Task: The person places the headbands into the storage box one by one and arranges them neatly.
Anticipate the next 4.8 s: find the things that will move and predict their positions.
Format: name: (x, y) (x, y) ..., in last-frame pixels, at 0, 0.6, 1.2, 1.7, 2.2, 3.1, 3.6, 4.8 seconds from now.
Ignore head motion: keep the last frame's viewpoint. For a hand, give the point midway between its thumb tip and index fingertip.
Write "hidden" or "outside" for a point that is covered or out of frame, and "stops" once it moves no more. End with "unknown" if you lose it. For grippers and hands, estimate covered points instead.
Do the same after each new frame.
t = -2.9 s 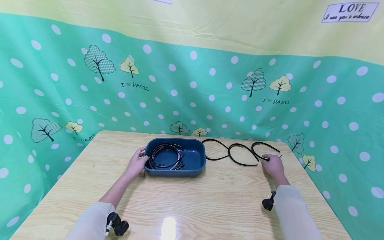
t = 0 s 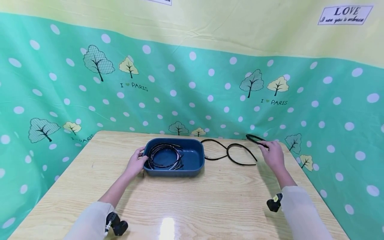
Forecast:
black headband: (258, 141) (254, 140) (247, 139) (240, 138) (234, 138) (225, 139) (219, 140) (205, 142)
right hand: (259, 144) (255, 144) (248, 144) (242, 145) (235, 146) (226, 147) (221, 148) (207, 151)

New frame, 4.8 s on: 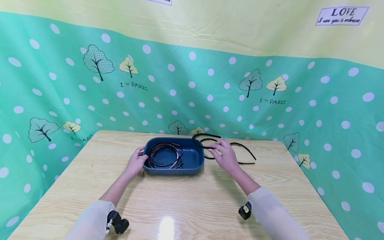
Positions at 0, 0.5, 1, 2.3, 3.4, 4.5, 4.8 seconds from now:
black headband: (205, 141) (202, 141) (197, 144) (186, 147) (181, 151) (181, 154) (181, 154)
right hand: (207, 150) (204, 151) (198, 153) (185, 157) (181, 160) (180, 165) (180, 165)

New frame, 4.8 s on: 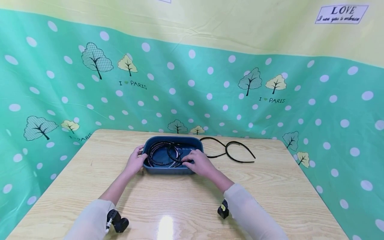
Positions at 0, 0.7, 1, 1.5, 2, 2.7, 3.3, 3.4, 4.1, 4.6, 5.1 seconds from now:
right hand: (180, 164) (180, 165) (180, 165) (183, 160) (194, 153) (217, 152) (231, 154) (233, 155) (232, 158) (230, 159) (228, 158)

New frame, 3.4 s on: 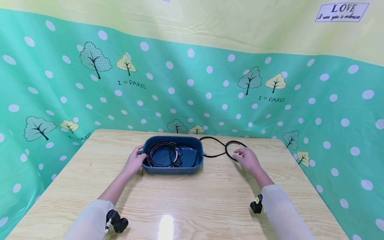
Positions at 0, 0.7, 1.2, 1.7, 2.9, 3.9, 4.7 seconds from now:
black toothed headband: (239, 151) (239, 151) (240, 151) (240, 151) (238, 147) (228, 142) (221, 141)
right hand: (233, 155) (232, 158) (230, 158) (228, 157) (230, 152) (220, 149) (215, 150)

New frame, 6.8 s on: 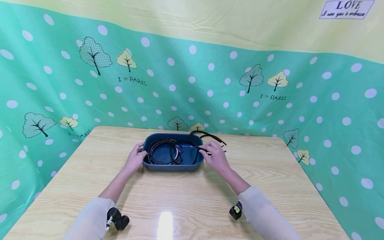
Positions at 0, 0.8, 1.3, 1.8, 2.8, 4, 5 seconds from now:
black toothed headband: (204, 141) (194, 142) (189, 145) (184, 146) (182, 148) (181, 150) (181, 153)
right hand: (197, 150) (186, 153) (181, 155) (177, 157) (175, 159) stops

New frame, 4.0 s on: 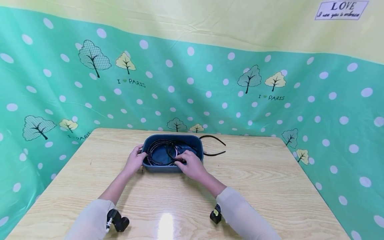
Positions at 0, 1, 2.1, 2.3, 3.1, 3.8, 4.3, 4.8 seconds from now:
right hand: (172, 162) (173, 162) (194, 148) (199, 147) (209, 152) (206, 154) (206, 156) (206, 158)

